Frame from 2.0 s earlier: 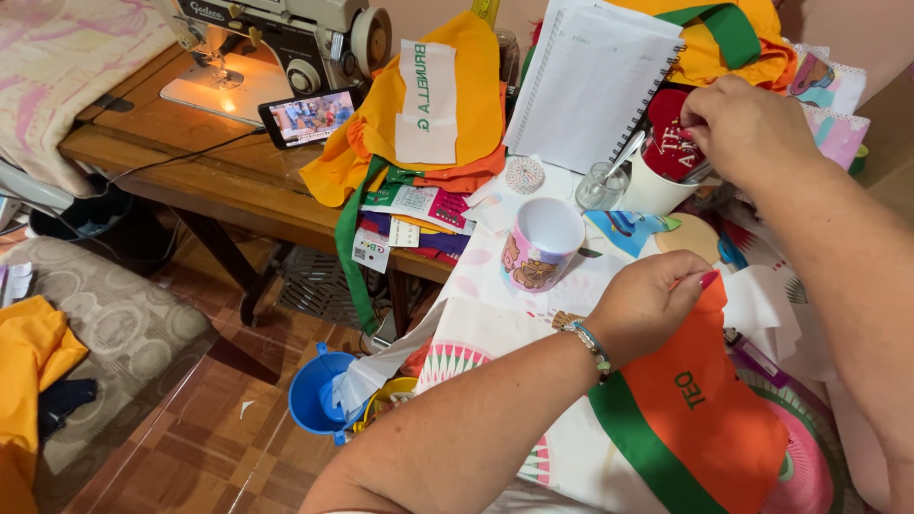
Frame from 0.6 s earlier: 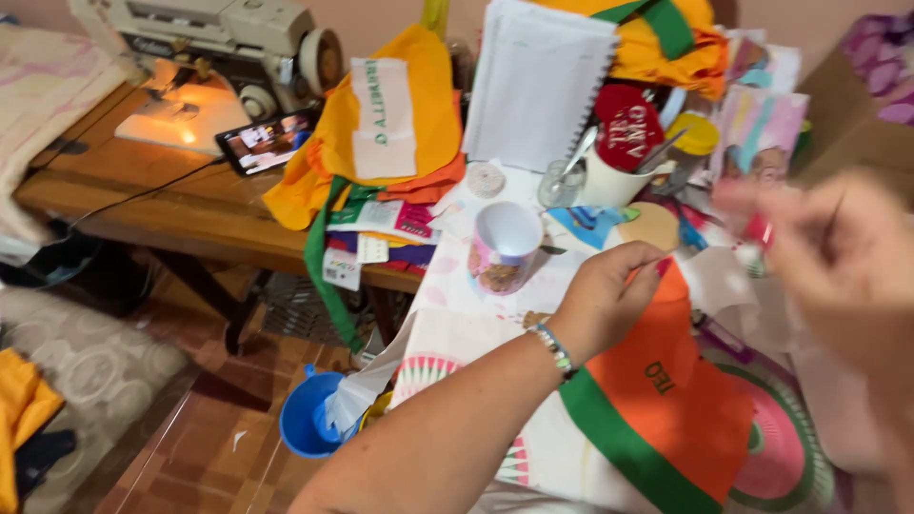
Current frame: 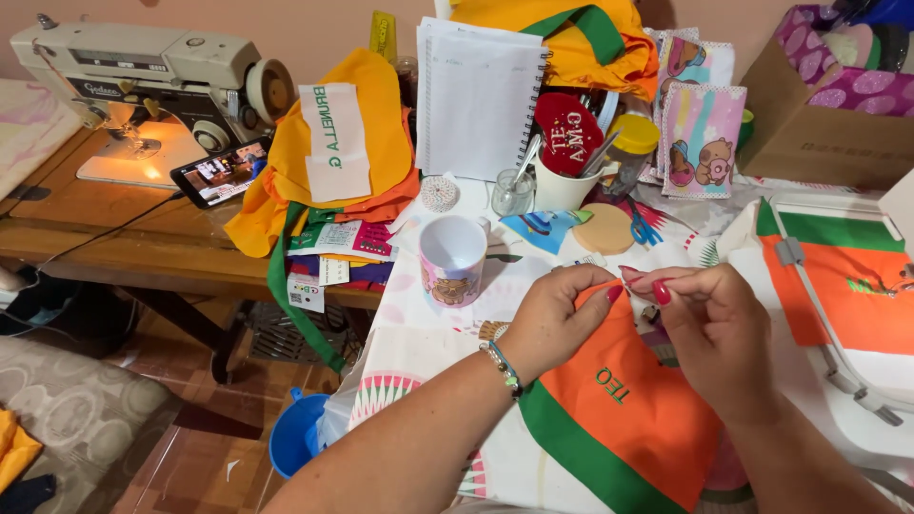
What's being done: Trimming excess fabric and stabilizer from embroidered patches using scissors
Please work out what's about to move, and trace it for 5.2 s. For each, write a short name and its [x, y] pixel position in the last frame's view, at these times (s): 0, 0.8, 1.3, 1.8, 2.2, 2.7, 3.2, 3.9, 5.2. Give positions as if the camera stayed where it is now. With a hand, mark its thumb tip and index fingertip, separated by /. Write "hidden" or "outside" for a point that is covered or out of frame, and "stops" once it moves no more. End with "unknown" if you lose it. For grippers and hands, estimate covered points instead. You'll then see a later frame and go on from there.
right hand: [667, 293]/[669, 296] [658, 292]/[656, 296] [656, 297]/[656, 299] [650, 301]/[651, 295] [627, 294]/[629, 289] [622, 295]/[615, 280] [641, 283]/[644, 279] [654, 282]/[658, 274] [658, 291]/[646, 255]

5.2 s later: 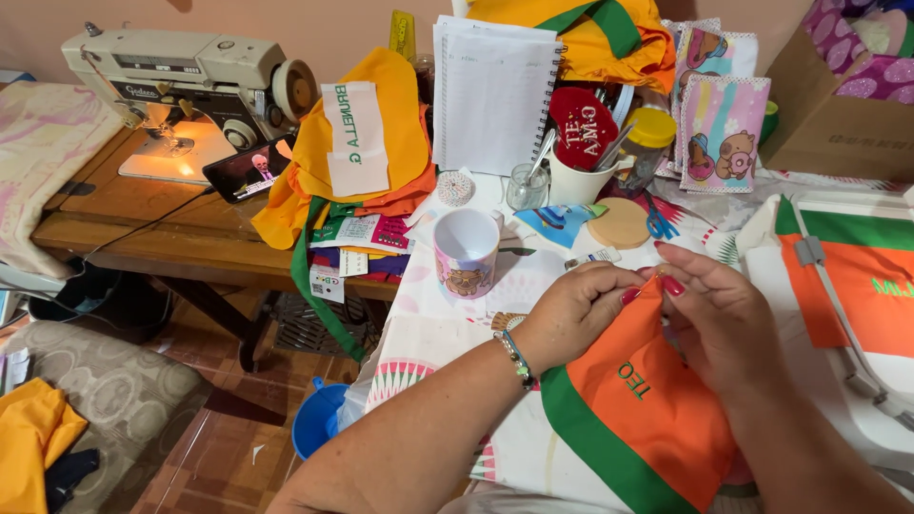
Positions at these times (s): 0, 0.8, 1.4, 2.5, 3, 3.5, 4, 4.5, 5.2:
orange and green fabric piece embroidered TEO: [637, 395] [652, 387] [654, 380] [626, 378] [628, 379] [644, 393] [653, 409] [646, 400] [655, 400]
left hand: [629, 291]/[649, 282] [636, 292]/[637, 288] [625, 281]/[628, 277] [618, 282]/[623, 295] [622, 282]/[629, 293] [645, 311]/[654, 310] [647, 318]/[656, 317] [649, 314]/[656, 317] [623, 300]/[631, 318]
right hand: [672, 285]/[661, 250] [699, 261]/[721, 261] [713, 258]/[733, 246] [595, 134]/[598, 123] [594, 121]/[595, 113] [655, 291]/[657, 285] [689, 311]/[689, 307] [699, 316]/[695, 315] [686, 304]/[682, 298]

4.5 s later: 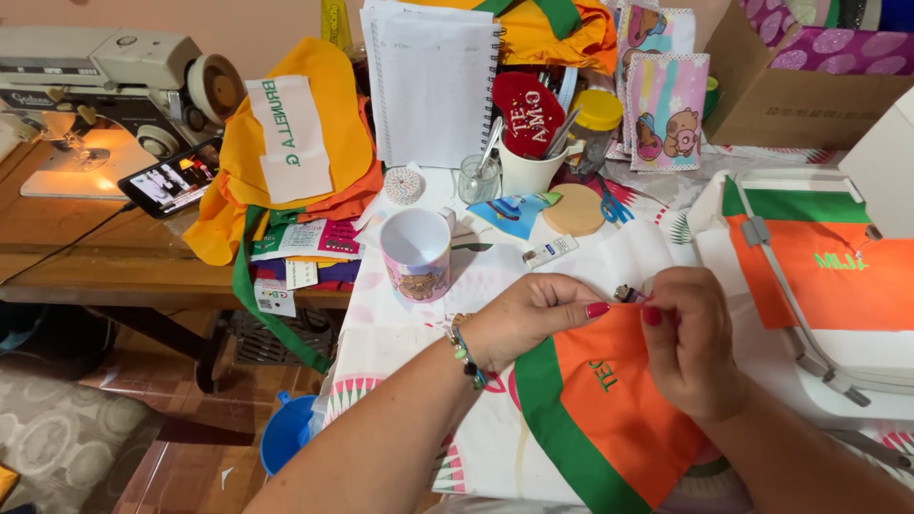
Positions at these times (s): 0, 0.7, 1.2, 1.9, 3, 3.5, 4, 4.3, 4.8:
orange and green fabric piece embroidered TEO: [611, 400] [620, 395] [625, 385] [627, 393] [628, 395] [642, 379] [639, 383] [635, 384] [601, 372]
left hand: [608, 309]/[615, 311] [582, 295]/[592, 312] [579, 297]/[581, 305] [588, 308]/[610, 306] [585, 314]/[612, 310] [581, 285]/[586, 261] [573, 279]/[578, 271] [568, 277]/[573, 276] [562, 262]/[563, 262]
right hand: [657, 309]/[653, 308] [644, 296]/[640, 289] [629, 300]/[624, 295] [649, 298]/[649, 292] [638, 313]/[627, 263] [660, 287]/[661, 285] [660, 278]/[665, 278] [660, 279]/[666, 281] [650, 255]/[643, 236]

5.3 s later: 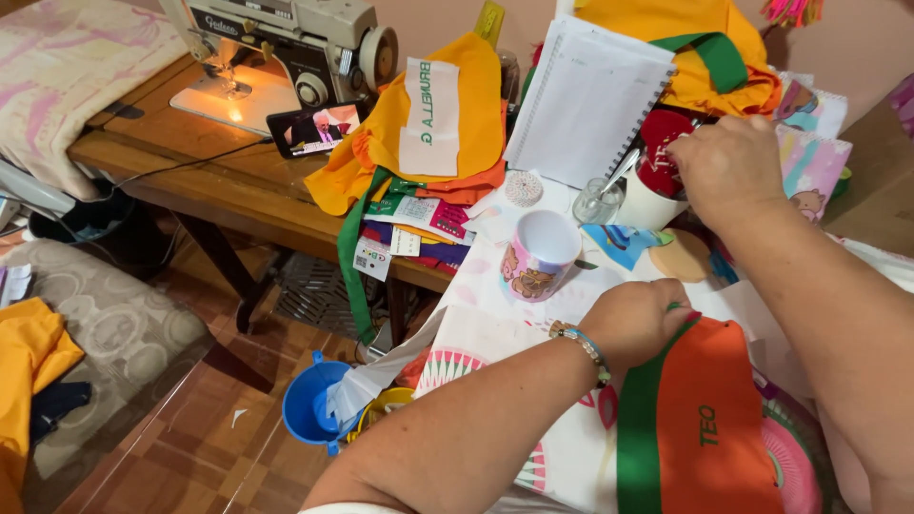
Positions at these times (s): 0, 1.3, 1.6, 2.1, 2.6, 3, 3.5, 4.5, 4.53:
orange and green fabric piece embroidered TEO: [700, 425] [738, 462] [751, 458] [763, 456] [774, 461] [776, 461] [738, 444] [703, 392] [704, 391]
left hand: [682, 315]/[678, 317] [709, 330]/[702, 343] [715, 339]/[711, 341] [722, 338]/[736, 346] [722, 354]/[748, 356] [720, 340]/[733, 351] [704, 312]/[709, 318] [676, 270]/[681, 273] [676, 270]/[680, 273]
right hand: [698, 161]/[689, 171] [733, 348]/[736, 342] [740, 338]/[748, 338] [778, 350]/[778, 353] [772, 363]/[772, 364] [784, 349]/[757, 346] [790, 339]/[762, 321] [809, 321]/[798, 304] [810, 321]/[800, 304]

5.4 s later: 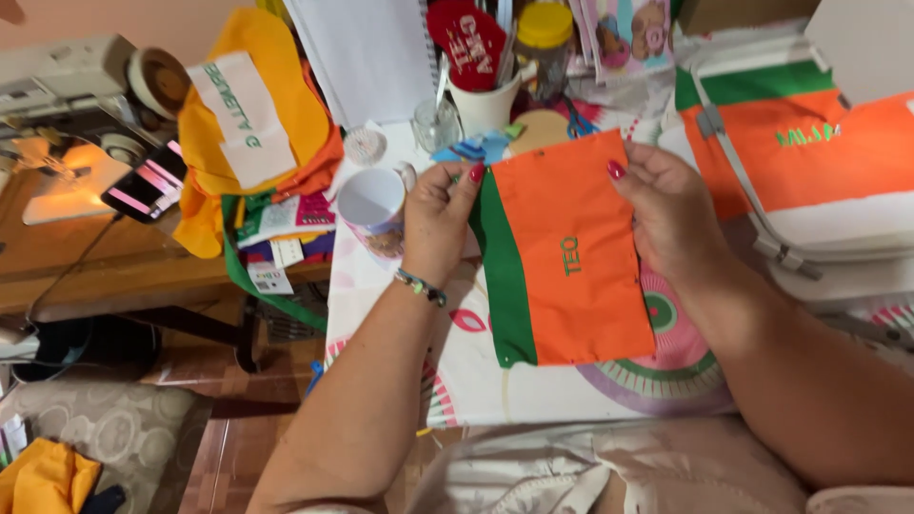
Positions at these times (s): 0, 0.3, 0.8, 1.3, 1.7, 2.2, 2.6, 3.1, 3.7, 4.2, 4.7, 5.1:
orange and green fabric piece embroidered TEO: [566, 253] [575, 251] [575, 251] [526, 306] [123, 229] [259, 295] [242, 255] outside outside outside [191, 133] [275, 137]
yellow fabric piece with white stabilizer embroidered BRUNELLA G.: [246, 117] [246, 117] [246, 117] [246, 117] [246, 117] [231, 118] [229, 106] [26, 73] [303, 406] [514, 372] [489, 372] [498, 381]
left hand: [474, 168]/[479, 166] [485, 178]/[482, 170] [499, 196]/[493, 195] [433, 266]/[442, 277] outside [198, 208]/[174, 175] [168, 175]/[174, 162] outside unknown
right hand: [605, 165]/[608, 144] [618, 164]/[615, 143] [604, 171]/[596, 145] [606, 182]/[581, 178] [557, 233]/[542, 232] [550, 258]/[536, 256] [546, 263]/[529, 260] [542, 271]/[522, 270] outside/[283, 409] [558, 393]/[518, 327] [652, 241]/[619, 226] [596, 253]/[573, 239]

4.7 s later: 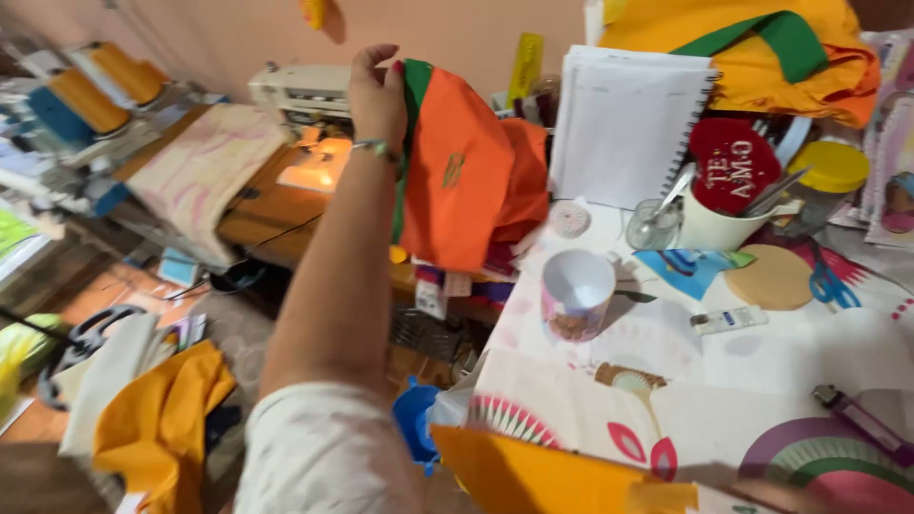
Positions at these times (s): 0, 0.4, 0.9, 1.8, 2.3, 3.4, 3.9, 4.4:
orange and green fabric piece embroidered TEO: [450, 168] [500, 189] stops
yellow fabric piece with white stabilizer embroidered BRUNELLA G.: [600, 483] [623, 504] [642, 498] outside outside outside outside outside
left hand: [393, 64]/[394, 51] [460, 115]/[451, 83] outside outside/[699, 471] outside outside outside outside
right hand: [885, 445]/[832, 404] [812, 432]/[777, 399] [751, 500]/[730, 470] outside outside outside unknown

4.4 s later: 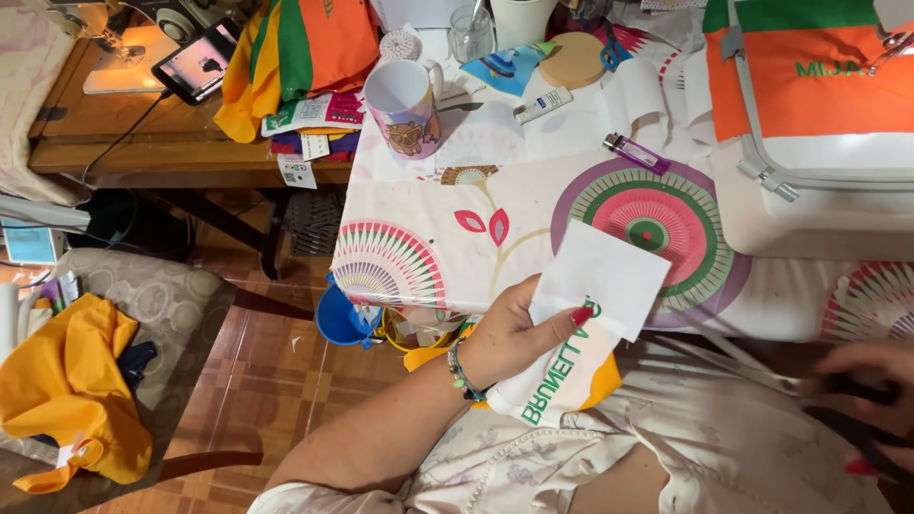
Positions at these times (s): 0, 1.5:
large black-handled scissors: [800, 391] [698, 358]
left hand: [580, 320]/[586, 304] [584, 325]/[599, 320]
right hand: [850, 451]/[828, 364] [746, 390]/[717, 343]

